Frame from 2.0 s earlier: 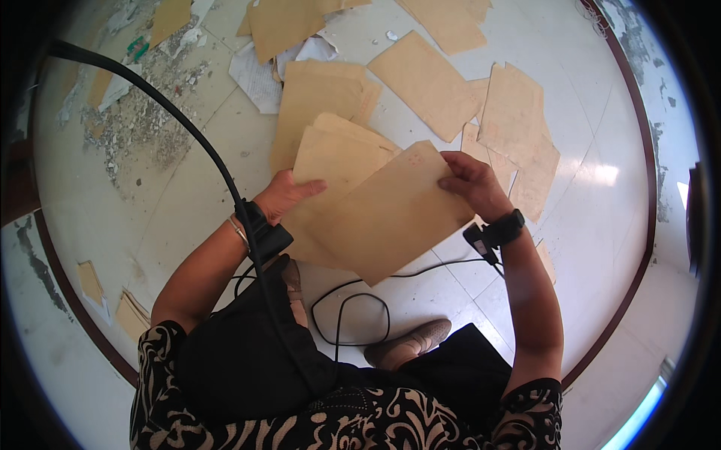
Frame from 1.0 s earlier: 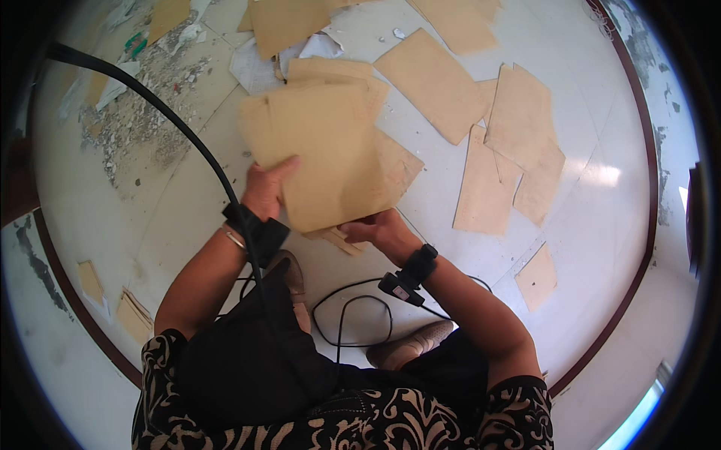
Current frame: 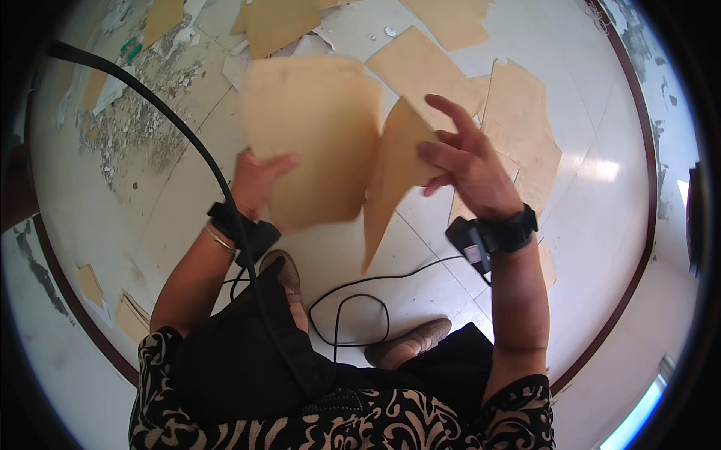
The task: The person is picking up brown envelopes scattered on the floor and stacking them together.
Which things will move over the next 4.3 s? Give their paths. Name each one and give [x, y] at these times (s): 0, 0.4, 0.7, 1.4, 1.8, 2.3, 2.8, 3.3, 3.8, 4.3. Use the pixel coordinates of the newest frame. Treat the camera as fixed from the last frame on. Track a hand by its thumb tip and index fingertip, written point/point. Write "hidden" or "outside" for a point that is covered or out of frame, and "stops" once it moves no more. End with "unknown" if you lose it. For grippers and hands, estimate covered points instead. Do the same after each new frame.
stack of brown envelopes: [313, 141] [338, 186] [331, 191] [306, 151] [237, 142] [263, 157] [320, 188] [298, 174] [278, 181] [287, 183]
brown envelope: [394, 174] [395, 211] [392, 211] [315, 159] [244, 147] [271, 161] hidden hidden hidden hidden
brown envelope: [317, 107] [317, 107] [317, 107] [317, 107] [317, 107] [346, 133] [345, 192] [300, 178] [279, 186] [287, 188]
small bunch of brown envelopes: [363, 91] [363, 91] [363, 91] [363, 91] [363, 91] [363, 91] [363, 91] [363, 91] [326, 123] [415, 136]
left hand: [296, 157]/[296, 141] [329, 189]/[335, 173] [322, 191]/[326, 178] [290, 172]/[296, 166] [215, 139]/[207, 127] [237, 155]/[235, 138] [291, 180]/[297, 166] [281, 176]/[280, 154] [256, 183]/[257, 171] [266, 185]/[270, 164]
right hand: [428, 152]/[428, 114] [421, 170]/[436, 149] [429, 221]/[442, 215] [407, 192]/[409, 192] [344, 152]/[359, 123] [379, 141]/[379, 143] [402, 208]/[388, 202] [375, 195]/[362, 184] [346, 157]/[354, 153] [458, 140]/[459, 136]

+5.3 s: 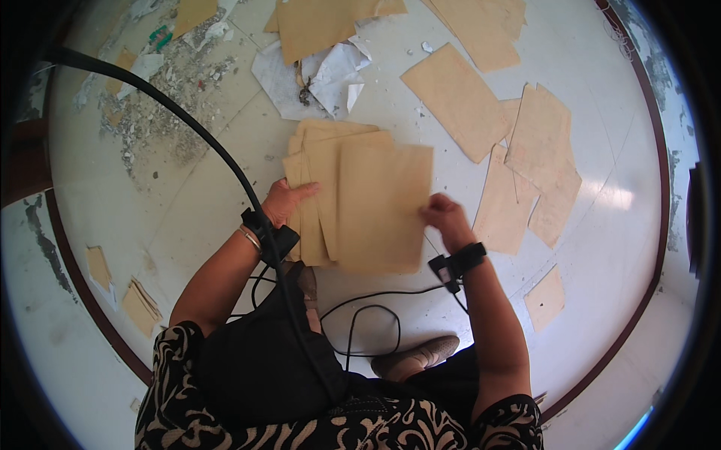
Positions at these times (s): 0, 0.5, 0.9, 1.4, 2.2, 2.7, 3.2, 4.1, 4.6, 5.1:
stack of brown envelopes: [332, 193] [330, 195] [336, 190] [333, 182] [327, 198] [328, 197] [341, 197] [350, 197] [338, 197] [366, 198]
small bunch of brown envelopes: [383, 207] [418, 174] [385, 203] [435, 180] [444, 155] [418, 168] [358, 185] [374, 201] [356, 197] hidden
brown envelope: [505, 202] [505, 202] [505, 202] [505, 202] [505, 202] [505, 202] [505, 202] [488, 209] [463, 204] [422, 258]
left hand: [315, 187]/[318, 178] [309, 189]/[310, 180] [320, 182]/[322, 171] [313, 173]/[314, 164] [311, 197]/[309, 179] [311, 195]/[311, 181] [310, 183]/[315, 179] [330, 203]/[331, 184] [322, 199]/[322, 181] [347, 206]/[349, 187]
right hand: [423, 208]/[424, 209] [456, 182]/[455, 181] [425, 201]/[426, 201] [469, 183]/[471, 184] [452, 197]/[475, 180] [422, 211]/[428, 181] [395, 223]/[404, 196] [491, 226]/[507, 226] [478, 213]/[478, 199] [442, 238]/[434, 238]

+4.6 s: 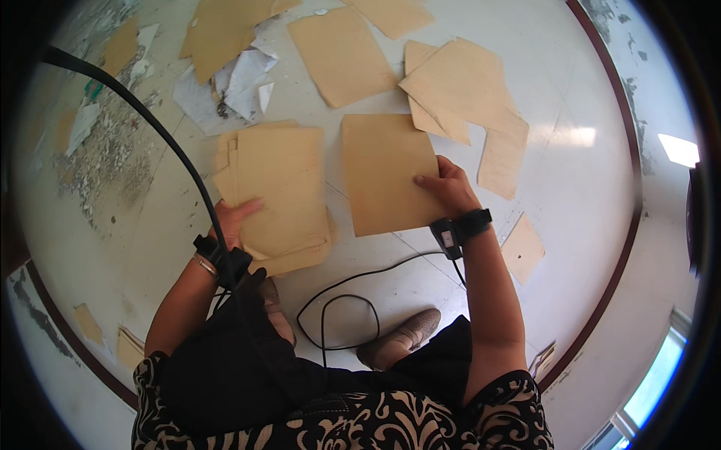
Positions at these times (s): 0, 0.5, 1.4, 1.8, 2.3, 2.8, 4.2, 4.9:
stack of brown envelopes: [276, 197] [302, 191] [305, 185] [403, 61] [440, 79] [412, 85] [451, 170] [397, 103]
brown envelope: [391, 172] [345, 237] [347, 176] [481, 83] [518, 110] [490, 113] hidden hidden
brown envelope: [451, 82] [451, 82] [446, 124] [464, 179] [478, 189] [478, 198] [495, 190] [439, 113]
brown envelope: [426, 99] [426, 99] [426, 99] [426, 99] [426, 99] [426, 99] [426, 99] [452, 195]
left hand: [260, 202]/[259, 185] [284, 203]/[284, 184] [281, 195]/[284, 180] [381, 40]/[381, 22] [426, 75]/[411, 52] [395, 84]/[380, 60] [439, 169]/[437, 144] [383, 93]/[375, 74]
right hand: [418, 178]/[418, 164] [385, 212]/[377, 214] [424, 187]/[431, 167] [448, 223]/[440, 208] [433, 223]/[436, 205] [435, 233]/[438, 224] [510, 177]/[500, 175] [438, 222]/[456, 208]

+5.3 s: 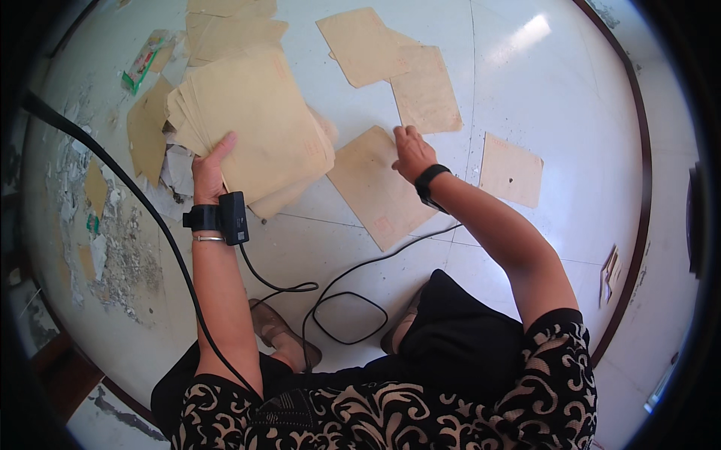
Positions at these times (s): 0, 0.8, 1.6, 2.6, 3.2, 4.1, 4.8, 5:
stack of brown envelopes: [254, 129] [312, 162] [331, 182] stops
brown envelope: [257, 124] [317, 158] hidden hidden hidden hidden hidden hidden
brown envelope: [381, 187] [445, 72] [336, 183] [340, 184] hidden hidden hidden hidden
brown envelope with dark spot: [511, 171] [511, 171] [511, 171] [478, 187] [340, 180] [336, 179] hidden hidden
brown envelope: [425, 90] [425, 90] [425, 90] [425, 90] [425, 90] [452, 82] [326, 176] [326, 177]
left hand: [234, 136]/[227, 123] [292, 160]/[294, 149] [314, 184]/[310, 169] [314, 184]/[311, 171] [317, 183]/[312, 172] [316, 186]/[312, 175] [318, 182]/[314, 173] [315, 185]/[311, 179]
right hand: [397, 162]/[399, 141] [442, 115]/[446, 105] [472, 178]/[479, 158] [490, 196]/[501, 188] [369, 185]/[374, 186] [492, 118]/[492, 116] [383, 177]/[392, 175] [395, 98]/[393, 72]

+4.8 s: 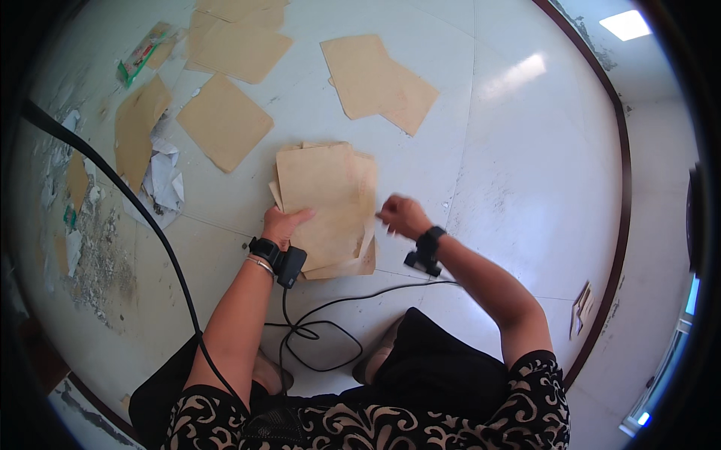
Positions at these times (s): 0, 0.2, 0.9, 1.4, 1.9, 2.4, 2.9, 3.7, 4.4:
stack of brown envelopes: [324, 209] [326, 211] [327, 212] [324, 211] [331, 213] [336, 214] [340, 201] [358, 193] [367, 199]
brown envelope: [362, 77] [362, 77] [390, 148] [404, 146] [424, 157] [426, 156] [342, 182] hidden hidden
brown envelope: [408, 99] [410, 93] [441, 146] [429, 172] [407, 160] [405, 159] hidden hidden hidden
left hand: [313, 211]/[309, 200] [309, 213]/[305, 206] [312, 215]/[306, 206] [307, 213]/[303, 205] [315, 216]/[309, 210] [320, 211]/[321, 203] [317, 209]/[317, 196] [295, 200]/[266, 171] [316, 191]/[311, 178]
right hand: [377, 212]/[385, 210] [396, 135]/[397, 109] [423, 166]/[436, 146] [443, 153]/[446, 143] [452, 173]/[462, 150] [442, 183]/[434, 174] [362, 222]/[376, 204] [391, 199]/[390, 196] [421, 229]/[433, 190]

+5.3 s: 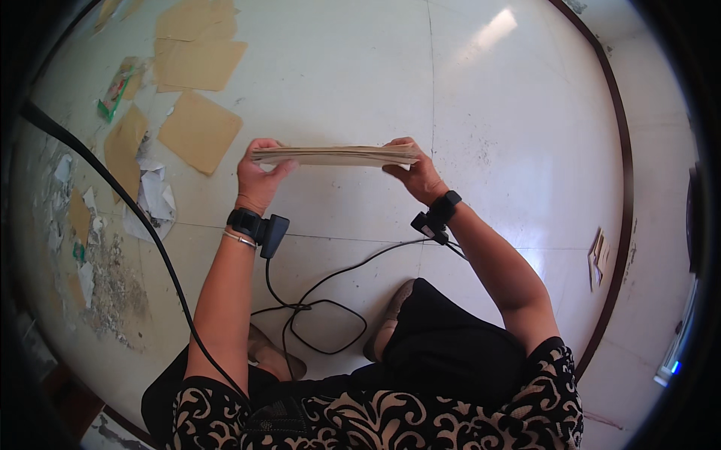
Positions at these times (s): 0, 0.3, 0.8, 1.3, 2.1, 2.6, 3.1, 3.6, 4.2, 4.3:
stack of brown envelopes: [335, 155] [328, 171] [336, 179] [566, 274] hidden hidden hidden hidden hidden hidden
brown envelope: [199, 132] [199, 132] [199, 132] [199, 132] [199, 132] [199, 132] [199, 132] [326, 185] [312, 187] [313, 160]
left hand: [289, 160]/[274, 147] [301, 177]/[284, 151] [269, 149]/[267, 131] [271, 146]/[270, 131] [204, 261]/[200, 252] [234, 317]/[220, 315] [254, 322]/[242, 317] [250, 334]/[237, 331] [234, 338]/[229, 346] [201, 308]/[199, 302]
right hand: [386, 168]/[391, 150] [371, 183]/[378, 149] [384, 200]/[377, 187] [565, 297]/[561, 291] [460, 165]/[454, 160] [439, 171]/[421, 144] [641, 152]/[574, 60] [346, 186]/[357, 170] [324, 185]/[329, 178] [327, 160]/[330, 156]

